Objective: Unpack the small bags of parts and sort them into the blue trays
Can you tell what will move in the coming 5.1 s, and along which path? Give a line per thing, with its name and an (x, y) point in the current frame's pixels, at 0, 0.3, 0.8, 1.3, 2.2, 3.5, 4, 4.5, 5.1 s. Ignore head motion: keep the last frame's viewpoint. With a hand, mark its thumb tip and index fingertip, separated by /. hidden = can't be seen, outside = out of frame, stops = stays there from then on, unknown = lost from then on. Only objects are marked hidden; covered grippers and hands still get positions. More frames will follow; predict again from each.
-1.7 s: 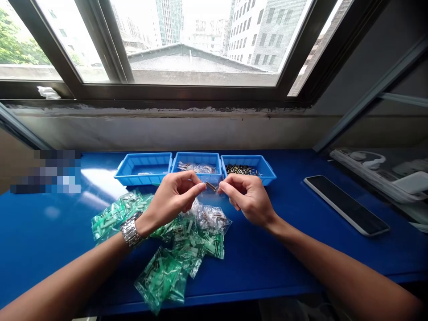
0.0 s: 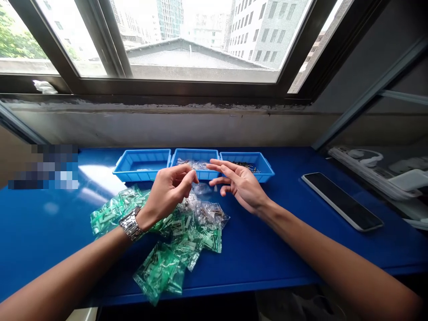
small clear bag of metal pins: hidden hidden (203, 193) (208, 184) (207, 184) (208, 184) (207, 173) (210, 175) hidden
left hand: (199, 173)/(197, 187) (196, 171)/(195, 185) (197, 173)/(196, 187) (208, 181)/(200, 189) (207, 182)/(204, 185) (209, 180)/(197, 189) (201, 177)/(200, 171) (196, 169)/(195, 183) (199, 174)/(196, 186)
right hand: (218, 166)/(210, 161) (208, 192)/(204, 186) (209, 191)/(205, 192) (215, 177)/(207, 180) (212, 180)/(213, 182) (214, 179)/(216, 189) (217, 178)/(212, 166) (216, 171)/(214, 177) (218, 216)/(213, 203)

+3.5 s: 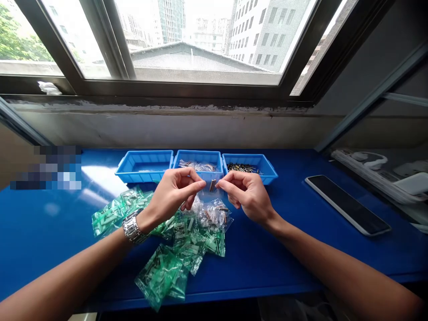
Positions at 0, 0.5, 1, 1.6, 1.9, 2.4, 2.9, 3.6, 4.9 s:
small clear bag of metal pins: (211, 186) (211, 174) (213, 177) hidden hidden hidden hidden hidden hidden
small clear bag of metal pins: hidden hidden hidden hidden (218, 209) (213, 188) (209, 185) (214, 186) (212, 189)
left hand: (213, 182)/(200, 191) (204, 179)/(203, 172) (199, 171)/(198, 185) (203, 175)/(199, 188) (202, 176)/(200, 189) (209, 180)/(206, 183) (213, 186)/(206, 189) (207, 186)/(209, 184) (213, 184)/(201, 194)
right hand: (217, 181)/(219, 191) (220, 180)/(215, 168) (219, 173)/(217, 179) (221, 219)/(215, 206) (220, 220)/(216, 207) (219, 184)/(215, 186) (215, 189)/(214, 190) (220, 184)/(216, 180) (215, 183)/(225, 193)

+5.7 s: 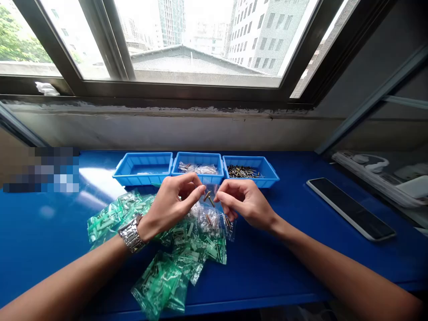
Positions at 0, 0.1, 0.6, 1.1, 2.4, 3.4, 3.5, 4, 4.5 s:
small clear bag of metal pins: (229, 227) (229, 227) (229, 227) (230, 225) (225, 206) (211, 186) (210, 186) (213, 182) (215, 183)
left hand: (209, 187)/(202, 200) (203, 179)/(199, 194) (200, 176)/(197, 187) (201, 179)/(200, 190) (206, 186)/(203, 195) (210, 187)/(207, 192) (210, 187)/(206, 192) (205, 186)/(210, 174) (207, 187)/(210, 178)
right hand: (215, 194)/(217, 204) (216, 188)/(218, 199) (218, 194)/(218, 201) (228, 240)/(229, 218) (230, 210)/(219, 215) (219, 184)/(216, 187) (219, 185)/(214, 187) (225, 185)/(217, 173) (223, 188)/(218, 177)

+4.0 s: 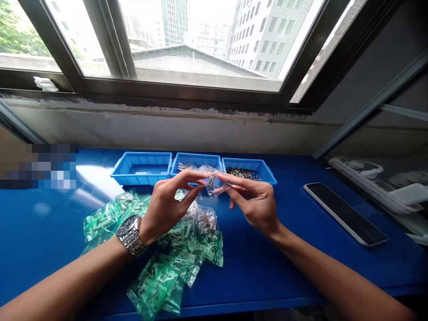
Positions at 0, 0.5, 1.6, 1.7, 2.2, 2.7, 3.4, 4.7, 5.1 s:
small clear bag of metal pins: (212, 184) (214, 185) (211, 183) (210, 191) (210, 169) hidden hidden hidden hidden
small clear bag of metal pins: hidden hidden hidden hidden hidden (206, 219) (211, 188) stops
left hand: (204, 188)/(209, 176) (206, 189)/(209, 180) (207, 186)/(210, 183) (210, 187)/(206, 197) (202, 177)/(201, 186) (201, 180)/(199, 190) (205, 181)/(203, 182) (204, 188)/(209, 179) (205, 188)/(209, 175)
right hand: (224, 187)/(217, 175) (222, 190)/(217, 179) (222, 188)/(215, 180) (220, 189)/(214, 193) (217, 181)/(208, 182) (204, 233)/(200, 216) (219, 187)/(212, 184) (227, 187)/(220, 176) (225, 189)/(218, 174)

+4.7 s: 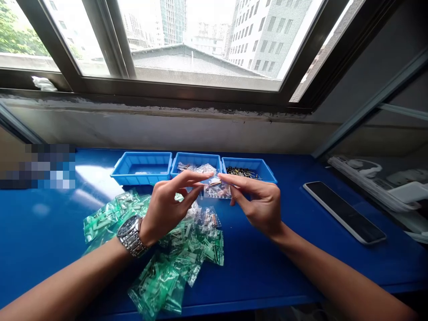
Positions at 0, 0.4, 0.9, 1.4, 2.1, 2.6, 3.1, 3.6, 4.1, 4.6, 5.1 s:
small clear bag of metal pins: (215, 187) (213, 186) (214, 190) (211, 187) (218, 179) (213, 168) (213, 168) (213, 168) hidden hidden hidden
small clear bag of metal pins: hidden hidden hidden hidden hidden hidden (211, 219) (211, 219) (211, 219) (213, 217) (216, 205)
left hand: (204, 187)/(210, 178) (205, 187)/(209, 175) (212, 189)/(206, 197) (210, 187)/(205, 192) (199, 174)/(200, 184) (195, 171)/(196, 180) (196, 172)/(196, 182) (197, 174)/(198, 183) (197, 174)/(197, 183) stops
right hand: (228, 186)/(221, 175) (226, 188)/(218, 173) (223, 186)/(221, 202) (221, 185)/(214, 181) (225, 176)/(223, 188) (209, 218)/(207, 209) (211, 204)/(207, 179) (212, 190)/(219, 163) (213, 240)/(204, 216) (211, 230)/(208, 218) (216, 207)/(211, 209)

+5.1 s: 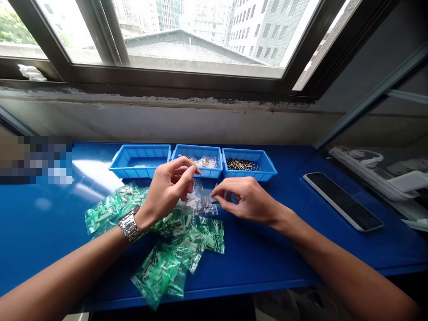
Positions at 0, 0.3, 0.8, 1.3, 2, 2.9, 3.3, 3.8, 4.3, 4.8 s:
small clear bag of metal pins: (217, 196) (218, 179) (209, 183) (213, 178) (212, 177) (210, 182) (212, 169) (212, 186) (213, 170) (215, 173)
left hand: (199, 167)/(199, 176) (206, 173)/(205, 174) (210, 181)/(204, 187) (205, 180)/(207, 178) (204, 178)/(207, 173) (212, 177)/(203, 184) (206, 176)/(206, 166) (211, 179)/(203, 190) (207, 179)/(208, 169) (198, 166)/(197, 177)
right hand: (216, 198)/(211, 200) (220, 176)/(225, 176) (214, 181)/(215, 187) (221, 180)/(215, 171) (223, 181)/(217, 168) (218, 178)/(216, 182) (224, 178)/(218, 162) (219, 179)/(221, 189) (224, 177)/(218, 164) (222, 168)/(218, 177)

